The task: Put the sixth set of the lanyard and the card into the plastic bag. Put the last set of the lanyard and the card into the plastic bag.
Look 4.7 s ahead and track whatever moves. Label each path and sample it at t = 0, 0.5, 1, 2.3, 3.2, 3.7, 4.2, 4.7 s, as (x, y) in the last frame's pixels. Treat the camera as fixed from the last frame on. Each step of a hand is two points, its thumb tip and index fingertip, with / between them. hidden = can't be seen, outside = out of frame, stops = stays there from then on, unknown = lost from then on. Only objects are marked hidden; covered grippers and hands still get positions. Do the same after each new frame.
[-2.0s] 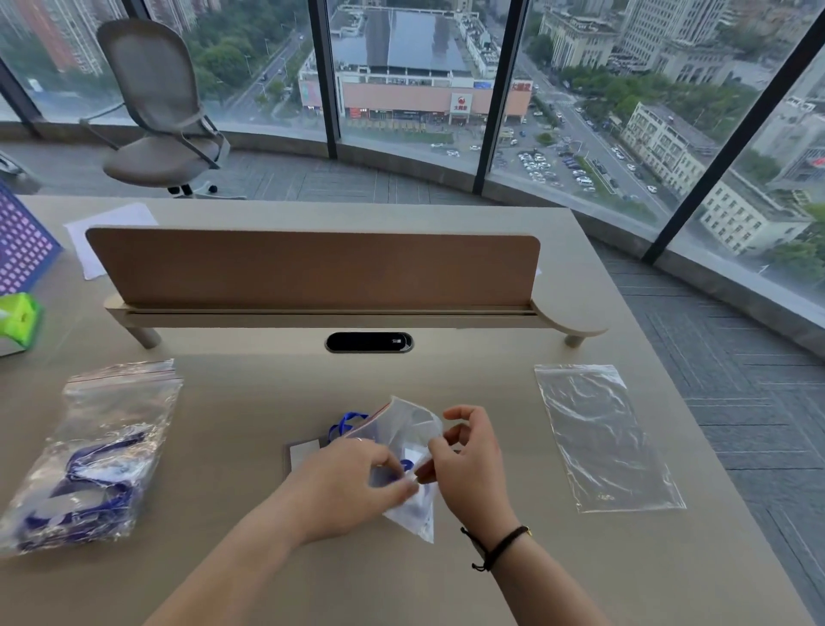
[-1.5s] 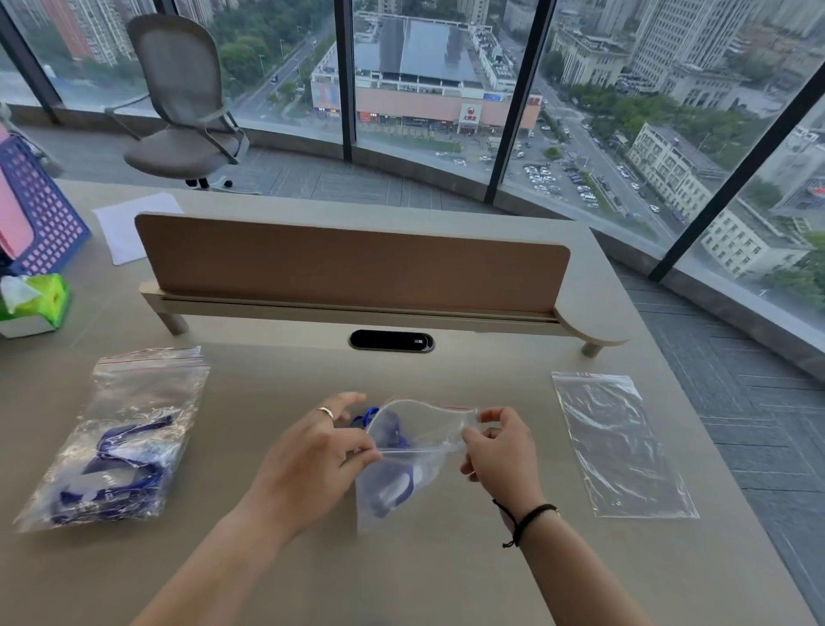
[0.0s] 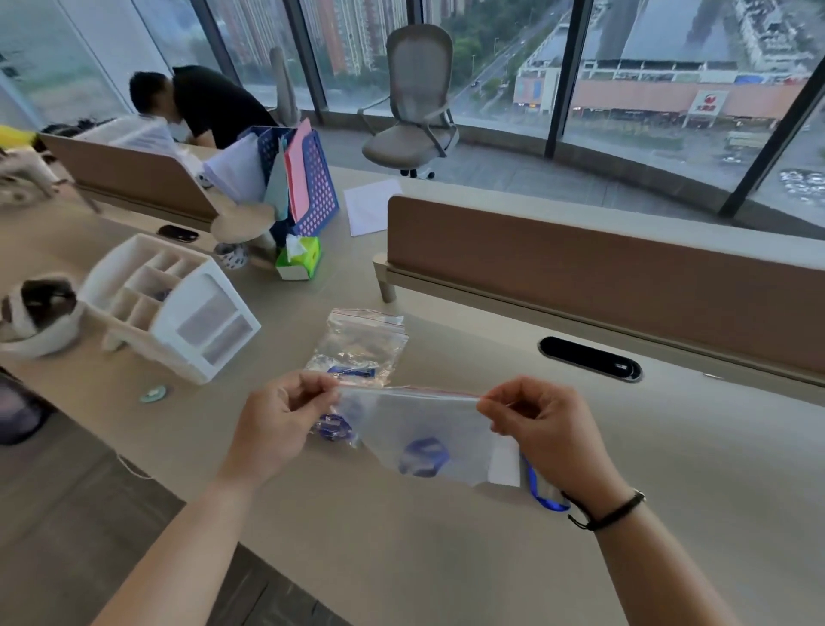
clear zip bag with lanyard and card: (419, 434) (302, 379) (325, 367) (338, 381) stops
blue lanyard: (541, 490) (541, 490) (541, 490) (541, 490) (541, 490) (555, 470) (541, 468) (486, 469)
left hand: (335, 396)/(340, 388) (248, 333)/(247, 322) (303, 338)/(298, 313) (338, 403)/(341, 388) (515, 472)/(500, 416) (536, 494)/(525, 429) (553, 477)/(562, 483) (501, 435)/(519, 450)
right hand: (483, 405)/(485, 410) (348, 356)/(347, 358) (381, 319)/(378, 316) (340, 380)/(350, 368) (541, 478)/(576, 456) (575, 498)/(566, 493) (564, 462)/(551, 448) (500, 468)/(495, 472)

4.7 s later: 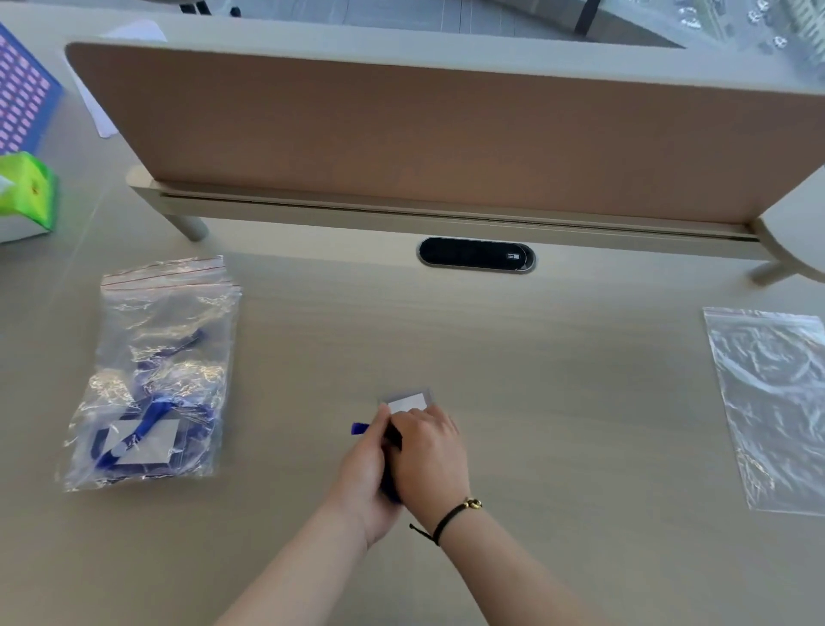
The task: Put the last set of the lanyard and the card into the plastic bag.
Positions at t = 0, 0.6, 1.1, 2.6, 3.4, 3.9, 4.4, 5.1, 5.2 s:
blue lanyard: (384, 452) (349, 468) (347, 465) (713, 444) (703, 376) (695, 384) (682, 386) (689, 395) (691, 403)
white card in clear holder: (409, 407) (410, 422) (397, 420) (726, 398) (703, 340) (693, 348) (680, 351) (685, 360) (686, 366)
clear zip bag: (776, 408) (776, 408) (776, 408) (776, 408) (745, 419) (741, 431) (753, 444) (794, 444) (808, 439)
left hand: (392, 411)/(418, 421) (354, 433)/(352, 433) (354, 422)/(360, 438) (758, 399)/(747, 400) (732, 331)/(723, 332) (722, 340)/(713, 341) (710, 344)/(698, 343) (716, 355)/(710, 354) (715, 361)/(711, 359)
right hand: (401, 446)/(396, 456) (396, 451)/(445, 434) (417, 444)/(431, 432) (795, 443)/(799, 456) (786, 323)/(768, 313) (769, 329)/(764, 329) (750, 353)/(758, 355) (748, 347)/(760, 376) (743, 351)/(762, 388)

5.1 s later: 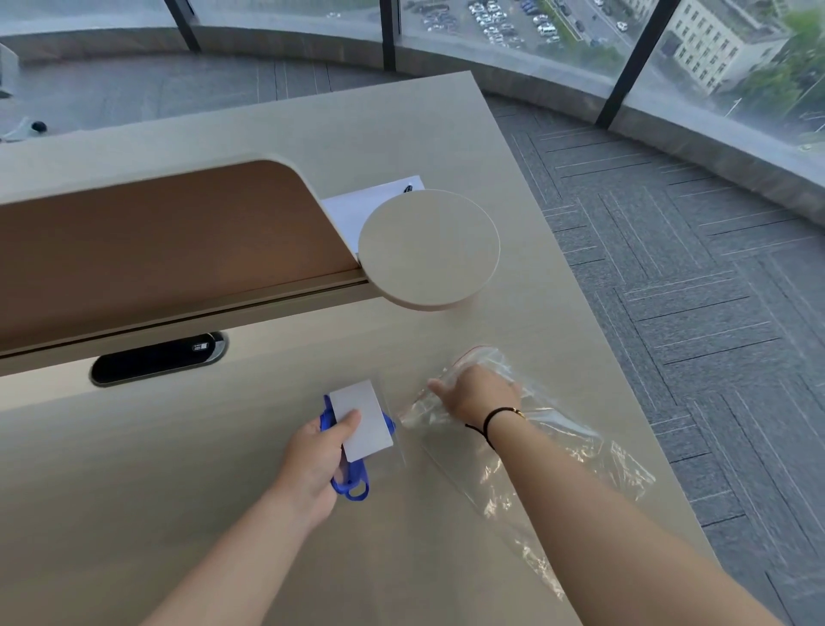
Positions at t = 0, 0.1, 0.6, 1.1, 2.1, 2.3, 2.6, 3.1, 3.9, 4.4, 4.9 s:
blue lanyard: (348, 467) (349, 476) (352, 503) (319, 560) outside (261, 576) (258, 620) outside outside outside outside
white card in clear holder: (361, 419) (361, 426) (372, 443) (359, 521) (288, 603) (298, 581) hidden hidden hidden hidden hidden
clear zip bag: (528, 458) (536, 449) (524, 462) (445, 516) outside outside outside outside outside hidden outside
left hand: (359, 415)/(367, 411) (358, 423)/(365, 417) (366, 438)/(380, 430) (354, 517)/(375, 493) outside/(277, 618) (314, 584)/(324, 577) (312, 604)/outside outside outside unknown
right hand: (439, 378)/(459, 404) (427, 387)/(460, 418) (432, 434)/(451, 456) (398, 512)/(419, 543) outside outside outside (284, 567)/outside outside outside outside

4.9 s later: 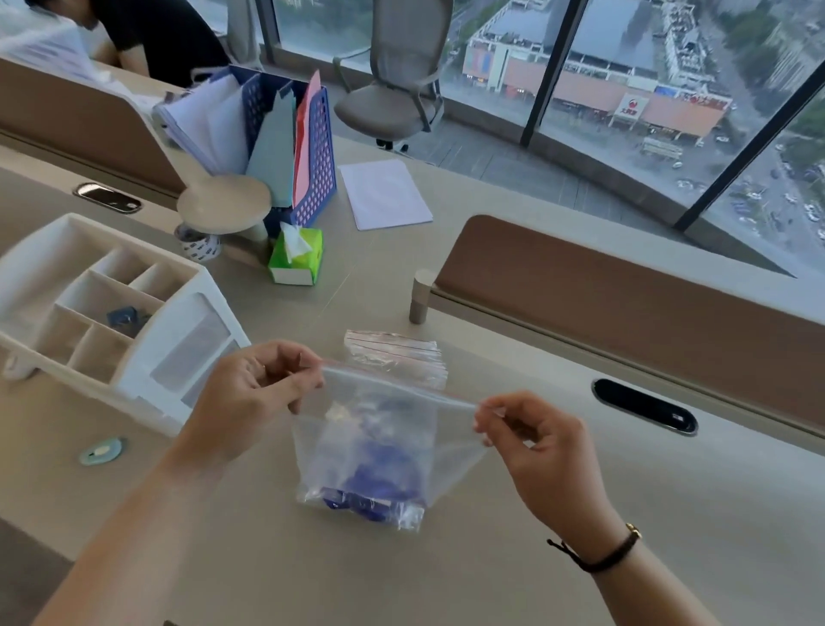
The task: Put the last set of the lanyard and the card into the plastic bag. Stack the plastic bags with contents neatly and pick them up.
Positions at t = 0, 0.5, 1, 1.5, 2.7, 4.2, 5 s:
blue lanyard: (384, 467) (378, 442) (384, 500) (384, 500) (387, 447) outside outside
white card in clear holder: hidden (369, 459) (383, 471) (383, 471) (372, 470) outside outside
clear zip bag: (387, 436) (383, 411) (385, 411) (385, 411) (381, 426) (731, 617) outside
stack of filled zip bags: (376, 432) (376, 432) (376, 432) (376, 432) (381, 433) (698, 599) outside
left hand: (316, 376)/(320, 374) (363, 377)/(334, 349) (378, 421)/(378, 400) (381, 431)/(376, 402) (352, 405)/(338, 407) (632, 526)/(638, 520) outside
right hand: (481, 419)/(481, 418) (450, 331)/(444, 330) (385, 419)/(386, 392) (387, 429)/(388, 400) (413, 409)/(432, 412) outside unknown

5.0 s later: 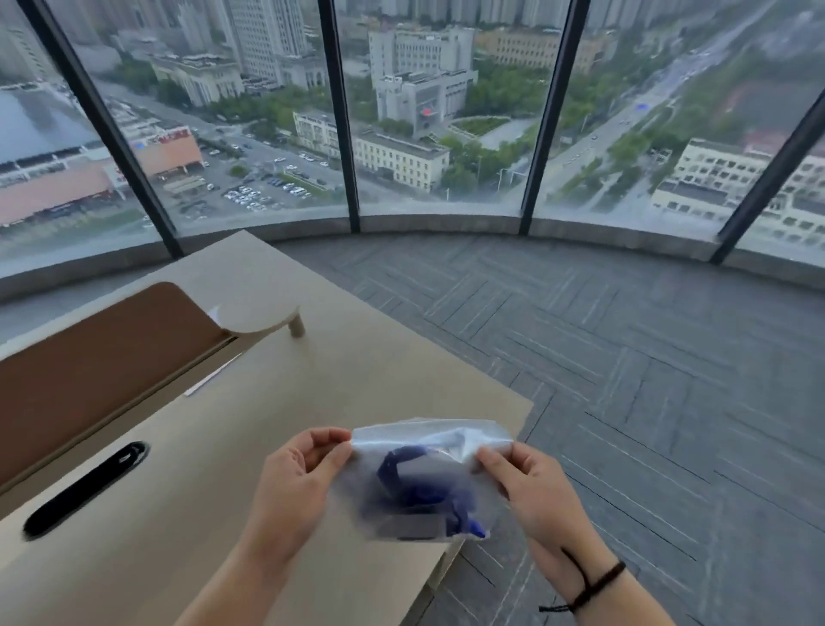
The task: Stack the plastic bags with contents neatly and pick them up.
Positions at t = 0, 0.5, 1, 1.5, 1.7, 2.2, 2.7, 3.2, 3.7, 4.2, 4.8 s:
blue lanyard: (425, 493) (588, 431) (737, 312) (659, 226) (603, 187) (485, 142) (389, 112) (294, 108) (222, 115) (160, 121) (66, 161)
white card in clear holder: (410, 525) (572, 449) (723, 324) (652, 239) (598, 198) (486, 154) (392, 122) (299, 119) (230, 122) (172, 125) (79, 163)
clear zip bag: (420, 478) (592, 413) (733, 295) (651, 220) (597, 182) (479, 144) (381, 116) (288, 113) (216, 119) (155, 122) (54, 160)
stack of filled zip bags: (420, 478) (592, 413) (733, 295) (651, 221) (597, 182) (479, 145) (381, 117) (288, 114) (216, 120) (155, 122) (54, 160)
left hand: (348, 447)/(350, 440) (529, 372)/(536, 367) (671, 275)/(673, 269) (606, 209)/(607, 203) (562, 182)/(563, 177) (453, 140)/(453, 135) (363, 116)/(362, 111) (270, 117)/(270, 112) (196, 121)/(194, 116) (152, 128)/(147, 121) (79, 167)/(73, 160)
right hand: (480, 453)/(470, 471) (665, 412)/(650, 417) (790, 289)/(779, 298) (682, 203)/(679, 207) (622, 172)/(622, 175) (491, 129)/(493, 134) (385, 103)/(384, 106) (290, 100)/(290, 103) (202, 104)/(205, 108) (134, 114)/(139, 116) (33, 158)/(40, 158)

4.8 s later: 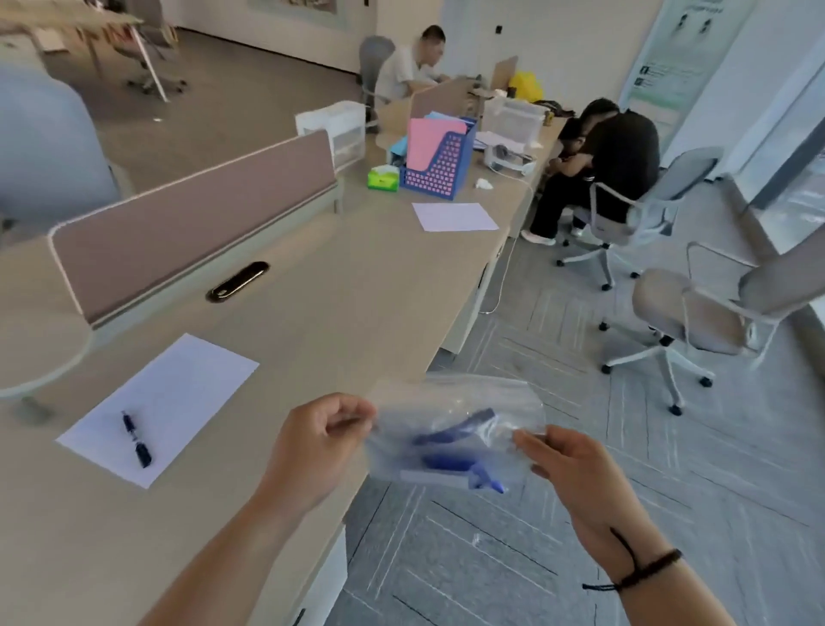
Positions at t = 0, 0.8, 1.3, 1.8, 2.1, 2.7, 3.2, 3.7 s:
blue lanyard: (451, 462) (281, 316) (275, 358) (230, 358) (209, 371) stops
white card in clear holder: (432, 479) (278, 328) (279, 376) (236, 372) (218, 387) (209, 390) (214, 384) (214, 384)
clear zip bag: (449, 432) (261, 306) (256, 360) (219, 361) (203, 374) (197, 384) (203, 379) (203, 379)
stack of filled zip bags: (449, 432) (261, 305) (256, 360) (218, 361) (203, 374) (199, 386) (206, 381) (206, 381)
left hand: (367, 423)/(375, 419) (218, 344)/(221, 329) (203, 398)/(215, 390) (156, 397)/(164, 396) (121, 396)/(134, 396) (156, 386)/(110, 395) (172, 378)/(150, 393) (176, 374)/(146, 383)
right hand: (513, 435)/(503, 442) (296, 291)/(296, 294) (278, 328)/(290, 334) (224, 320)/(236, 329) (201, 328)/(226, 327) (187, 349)/(196, 350) (194, 351)/(200, 339) (203, 342)/(201, 328)

